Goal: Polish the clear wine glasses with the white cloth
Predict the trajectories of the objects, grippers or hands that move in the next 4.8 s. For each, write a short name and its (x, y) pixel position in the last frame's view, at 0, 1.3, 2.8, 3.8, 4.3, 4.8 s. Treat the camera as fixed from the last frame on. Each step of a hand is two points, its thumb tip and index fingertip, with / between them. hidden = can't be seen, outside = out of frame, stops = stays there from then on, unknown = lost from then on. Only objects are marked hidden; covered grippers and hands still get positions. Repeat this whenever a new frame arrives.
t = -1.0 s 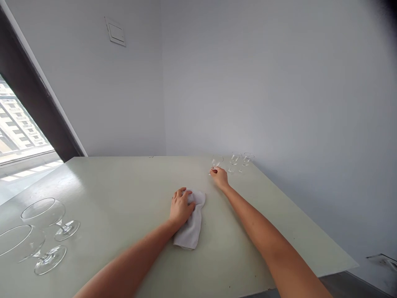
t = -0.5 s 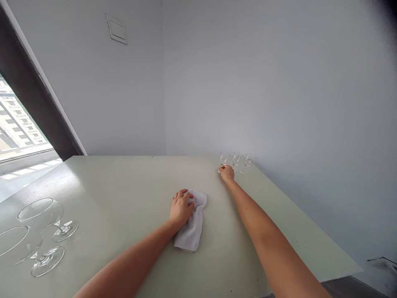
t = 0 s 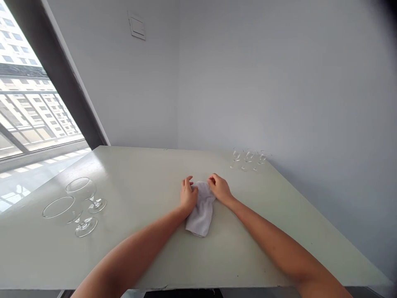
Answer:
white cloth: (202, 210) (202, 214) (202, 195) (194, 207) (196, 200) (197, 198)
clear wine glass: (86, 193) (85, 193) (194, 175) (190, 185) (192, 191) (193, 188)
left hand: (194, 188)/(193, 178) (107, 191)/(92, 189) (188, 187)/(182, 175) (186, 188)/(186, 176) (189, 196)/(190, 193) (188, 192)/(186, 197)
right hand: (209, 179)/(209, 181) (196, 192)/(200, 194) (211, 175)/(208, 180) (191, 188)/(189, 188) (198, 202)/(193, 201) (199, 196)/(198, 198)

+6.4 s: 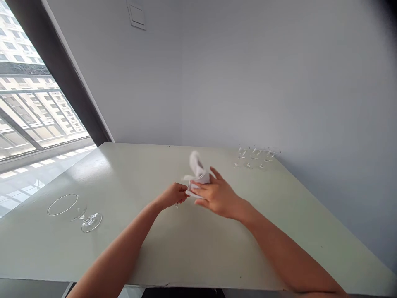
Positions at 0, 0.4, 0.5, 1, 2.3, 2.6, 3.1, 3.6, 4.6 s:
white cloth: (198, 172) (201, 189) (203, 185) (197, 177) (202, 174) (197, 180) (195, 190) (193, 189) (190, 187)
clear wine glass: (192, 185) (199, 191) (200, 188) (198, 176) (193, 184) (180, 176) (190, 178) (188, 182) (178, 178)
left hand: (189, 195)/(183, 200) (196, 200)/(193, 203) (195, 195)/(195, 196) (195, 191)/(196, 178) (198, 189)/(195, 182) (188, 181)/(183, 176) (195, 187)/(189, 179) (196, 188)/(194, 181) (186, 179)/(185, 179)
right hand: (199, 198)/(190, 192) (204, 177)/(203, 187) (207, 170)/(205, 180) (199, 183)/(195, 175) (201, 183)/(199, 172) (198, 187)/(192, 183) (191, 193)/(189, 188) unknown

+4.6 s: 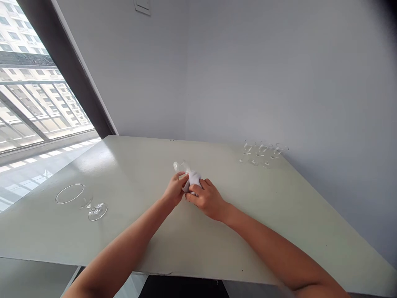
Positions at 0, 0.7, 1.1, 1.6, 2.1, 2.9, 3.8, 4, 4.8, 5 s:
white cloth: (194, 181) (194, 201) (192, 199) (193, 197) (194, 202) (193, 200) (191, 200) (193, 203) (213, 175) (201, 171)
clear wine glass: (182, 171) (176, 168) (174, 173) (176, 171) (224, 155) (230, 150) stops
clear wine glass: (79, 201) (79, 201) (79, 201) (79, 201) (79, 201) (79, 201) (79, 201) (80, 200) (187, 164) (194, 178)
left hand: (190, 173)/(188, 174) (184, 169)/(183, 168) (186, 174)/(178, 174) (191, 177)/(182, 173) (198, 185)/(197, 179) (189, 178)/(189, 177) (89, 213)/(63, 214) (99, 206)/(80, 201) (185, 170)/(188, 176) (191, 184)/(189, 193)
right hand: (192, 197)/(185, 198) (200, 182)/(196, 183) (194, 186)/(191, 190) (194, 185)/(194, 180) (219, 161)/(218, 163) (225, 161)/(225, 160) (199, 193)/(198, 196) (201, 191)/(199, 194) (216, 159)/(213, 158) (192, 184)/(187, 178)

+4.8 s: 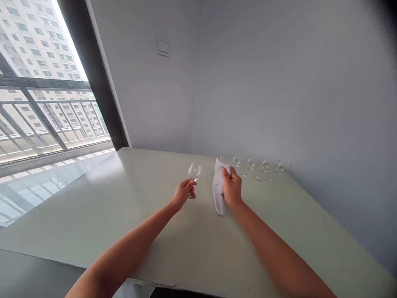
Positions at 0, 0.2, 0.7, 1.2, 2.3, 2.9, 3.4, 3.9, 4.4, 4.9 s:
white cloth: (219, 186) (207, 182) (219, 202) (210, 202) (204, 200) (205, 204) (200, 215) (203, 214) (208, 214) (211, 216)
clear wine glass: (194, 175) (201, 189) (209, 196) (204, 187) (200, 189) (198, 189) (204, 195) (209, 199) (214, 196) (206, 208)
left hand: (193, 181)/(195, 187) (197, 195)/(195, 203) (201, 201)/(199, 198) (197, 194)/(195, 196) (191, 192)/(192, 191) (191, 193)/(193, 192) (198, 199)/(200, 189) (200, 199)/(203, 193) (201, 200)/(205, 193) (200, 211)/(191, 216)
right hand: (221, 172)/(218, 171) (199, 194)/(194, 189) (209, 181)/(205, 189) (217, 178)/(201, 181) (207, 200)/(198, 194) (209, 201)/(199, 189) (204, 206)/(200, 197) (208, 205)/(206, 197) (213, 206)/(209, 198) (213, 223)/(204, 215)

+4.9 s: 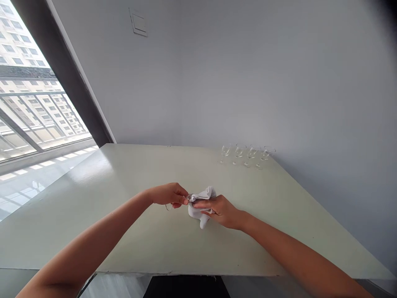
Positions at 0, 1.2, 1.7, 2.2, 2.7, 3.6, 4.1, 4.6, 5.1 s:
white cloth: (201, 206) (194, 224) (214, 182) (202, 189) (214, 188) (198, 179) (192, 191) (183, 195) (194, 182)
clear wine glass: (196, 199) (198, 200) (195, 196) (197, 191) (201, 176) (200, 165) (179, 169) (168, 171) (173, 170)
left hand: (190, 202)/(182, 208) (190, 201)/(189, 196) (189, 199)/(192, 212) (188, 202)/(188, 207) (191, 183)/(195, 178) (188, 180)/(191, 179) (187, 175)/(187, 172) (176, 169)/(177, 175) (181, 171)/(176, 170)
right hand: (204, 213)/(195, 206) (200, 215)/(193, 204) (220, 189)/(206, 185) (206, 205)/(191, 200) (205, 167)/(202, 170) (199, 168)/(196, 175) (189, 177)/(185, 181) (185, 190)/(180, 183) (196, 170)/(190, 177)

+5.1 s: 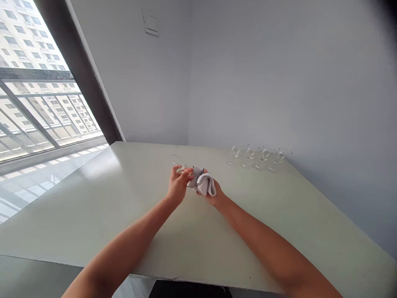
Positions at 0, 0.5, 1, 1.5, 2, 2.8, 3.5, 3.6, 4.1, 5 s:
white cloth: (202, 182) (188, 207) (193, 222) (193, 222) (193, 222) (192, 214) (204, 180) (187, 191) (189, 190) (62, 191)
clear wine glass: (181, 169) (166, 160) (189, 171) (220, 155) stops
left hand: (189, 170)/(184, 169) (176, 164)/(165, 161) (197, 178)/(187, 170) (196, 179)/(192, 174) (193, 178)/(192, 175) (198, 184)/(200, 180) (188, 156)/(189, 151) (179, 161)/(178, 153) (197, 206)/(196, 188) (88, 191)/(81, 186)
right hand: (205, 170)/(198, 177) (190, 197)/(195, 196) (194, 183)/(194, 184) (218, 163)/(217, 166) (218, 162)/(219, 162) (197, 217)/(199, 217) (198, 219)/(195, 207) (190, 241)/(185, 222) (208, 212)/(205, 216) (214, 207)/(211, 209)

